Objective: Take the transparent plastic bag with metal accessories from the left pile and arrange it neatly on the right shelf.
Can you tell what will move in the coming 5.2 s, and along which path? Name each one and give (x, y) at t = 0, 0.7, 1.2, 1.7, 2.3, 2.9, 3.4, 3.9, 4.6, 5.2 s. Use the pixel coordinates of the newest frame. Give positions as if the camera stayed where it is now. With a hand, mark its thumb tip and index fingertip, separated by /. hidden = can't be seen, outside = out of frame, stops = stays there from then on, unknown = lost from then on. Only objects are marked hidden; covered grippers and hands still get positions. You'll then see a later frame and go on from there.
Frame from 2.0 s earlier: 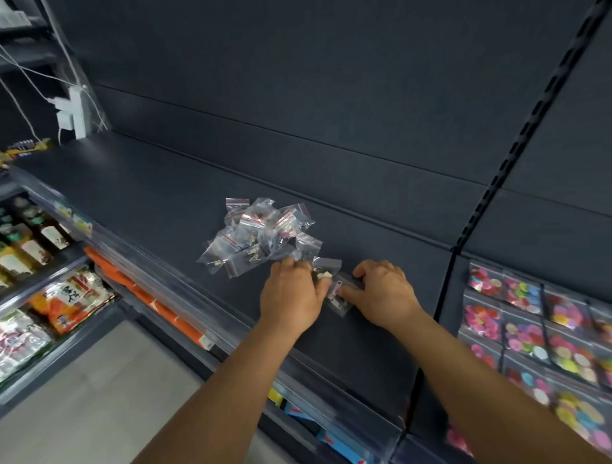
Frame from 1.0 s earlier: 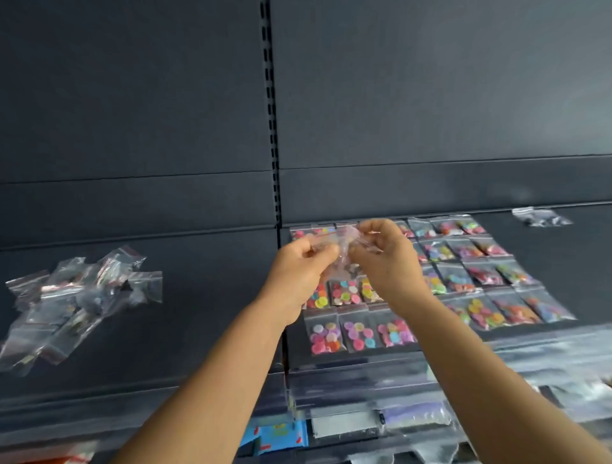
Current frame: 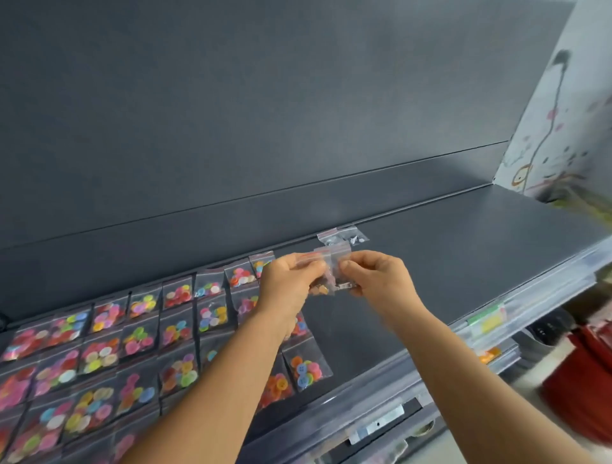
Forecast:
clear zip bag of brass-colored accessories: (324, 271) (365, 231) (370, 235) (363, 229) stops
clear zip bag of pink and metal accessories: (339, 266) (383, 225) (384, 229) (379, 225) (382, 224) (388, 225) stops
left hand: (324, 265)/(325, 260) (364, 214)/(369, 222) (368, 216)/(359, 207) (378, 229)/(374, 232) (381, 229)/(372, 224) (300, 286)/(270, 263) outside outside outside outside
right hand: (341, 263)/(335, 267) (395, 216)/(390, 221) (397, 216)/(390, 210) (386, 224)/(379, 226) (384, 227)/(381, 225) (309, 286)/(293, 246) outside/(56, 400) outside outside outside

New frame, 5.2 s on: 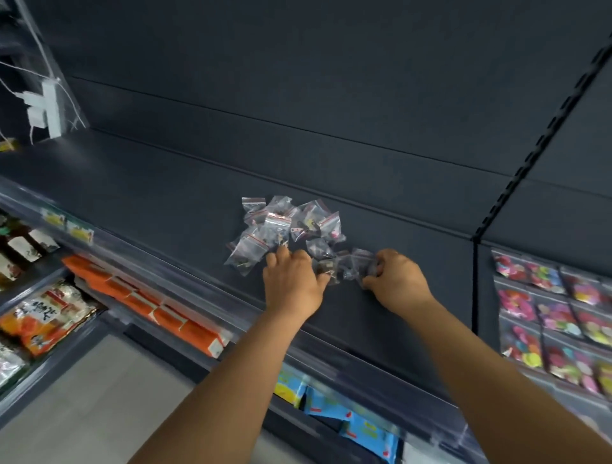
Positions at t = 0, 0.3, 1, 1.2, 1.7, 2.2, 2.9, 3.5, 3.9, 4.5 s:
clear zip bag of metal accessories: (328, 267) (335, 270) (601, 276) outside outside outside outside outside outside outside
clear zip bag of metal accessories: (359, 264) (367, 272) outside outside outside outside outside outside outside outside
left hand: (326, 269)/(306, 259) (328, 272)/(320, 268) outside outside outside outside outside outside outside outside
right hand: (367, 279)/(376, 261) (370, 277)/(370, 267) outside outside outside outside outside outside outside outside

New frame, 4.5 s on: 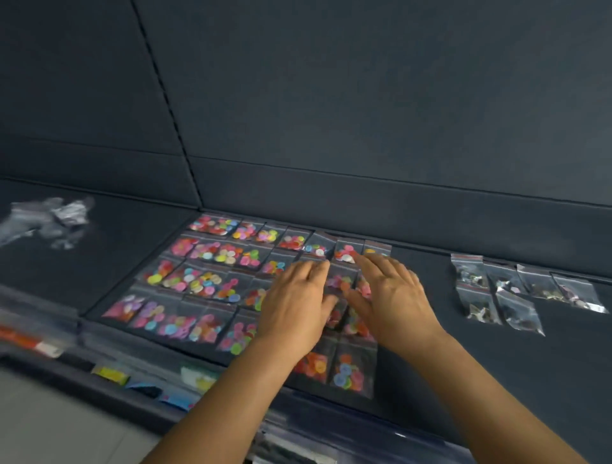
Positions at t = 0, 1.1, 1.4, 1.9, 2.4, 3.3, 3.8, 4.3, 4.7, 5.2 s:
clear zip bag of metal accessories: hidden outside (13, 225) (34, 224) (34, 216) (264, 249) (393, 280) (469, 279) (551, 304) (578, 327)
clear zip bag of metal accessories: hidden (25, 237) (65, 233) (69, 237) (62, 219) (276, 255) (416, 286) (495, 291) (595, 316) outside
left hand: (338, 287)/(326, 247) (20, 254)/(7, 225) (41, 237)/(30, 212) (38, 226)/(48, 228) (49, 228)/(49, 215) (274, 246)/(272, 251) (410, 270)/(407, 278) (473, 258)/(482, 277) (551, 285)/(556, 296) (567, 303)/(559, 282)
right hand: (343, 285)/(355, 247) (33, 243)/(50, 219) (51, 235)/(81, 222) (87, 234)/(81, 231) (78, 231)/(66, 218) (289, 247)/(285, 254) (413, 274)/(412, 277) (503, 284)/(493, 282) (601, 309)/(594, 314) outside

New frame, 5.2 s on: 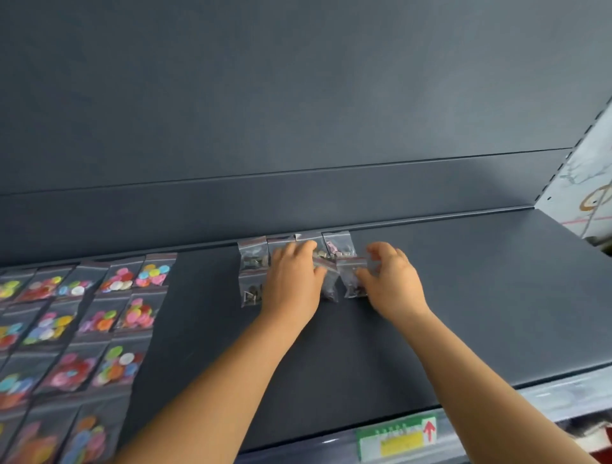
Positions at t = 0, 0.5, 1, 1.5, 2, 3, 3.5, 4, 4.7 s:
clear zip bag of metal accessories: (328, 280) (326, 279) (327, 275) (315, 280) stops
left hand: (317, 262)/(313, 244) (332, 287)/(330, 273) (327, 276)/(328, 256) (293, 290)/(300, 266) (263, 294)/(253, 254) outside outside outside outside
right hand: (362, 269)/(368, 248) (352, 279)/(340, 274) (349, 273)/(338, 269) (322, 279)/(312, 273) (273, 294)/(274, 259) outside outside outside outside

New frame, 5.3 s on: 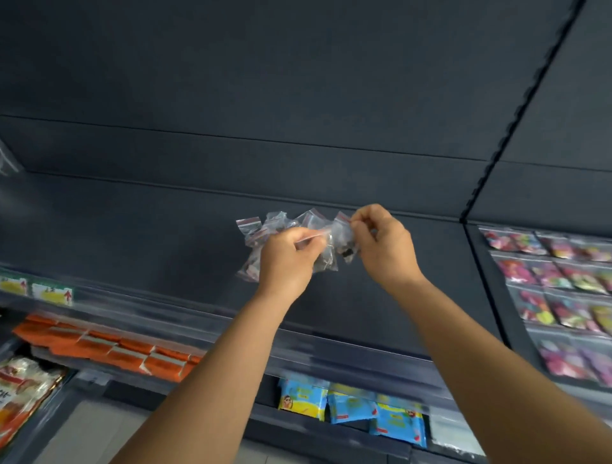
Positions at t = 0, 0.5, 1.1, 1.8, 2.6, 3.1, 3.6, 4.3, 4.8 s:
clear zip bag of metal accessories: (318, 249) (550, 286) outside outside outside outside hidden hidden hidden
clear zip bag of metal accessories: (344, 237) (560, 289) outside outside outside outside outside stops
left hand: (323, 236)/(324, 235) (553, 271)/(553, 260) outside outside outside outside outside outside (462, 350)/(421, 296)
right hand: (357, 222)/(353, 227) (574, 264)/(580, 259) outside outside outside outside outside outside (471, 343)/(454, 279)

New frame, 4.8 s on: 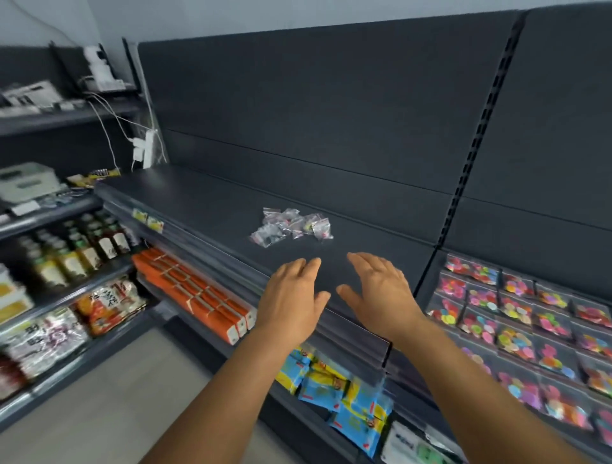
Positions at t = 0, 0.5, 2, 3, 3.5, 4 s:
clear zip bag of metal accessories: hidden (264, 228) (361, 269) outside outside outside
clear zip bag of metal accessories: (322, 229) (322, 229) (378, 272) outside outside outside
left hand: (328, 284)/(316, 247) (279, 244)/(274, 222) (368, 255)/(370, 259) outside outside outside
right hand: (336, 282)/(349, 248) (312, 239)/(318, 218) (389, 255)/(380, 254) outside outside outside

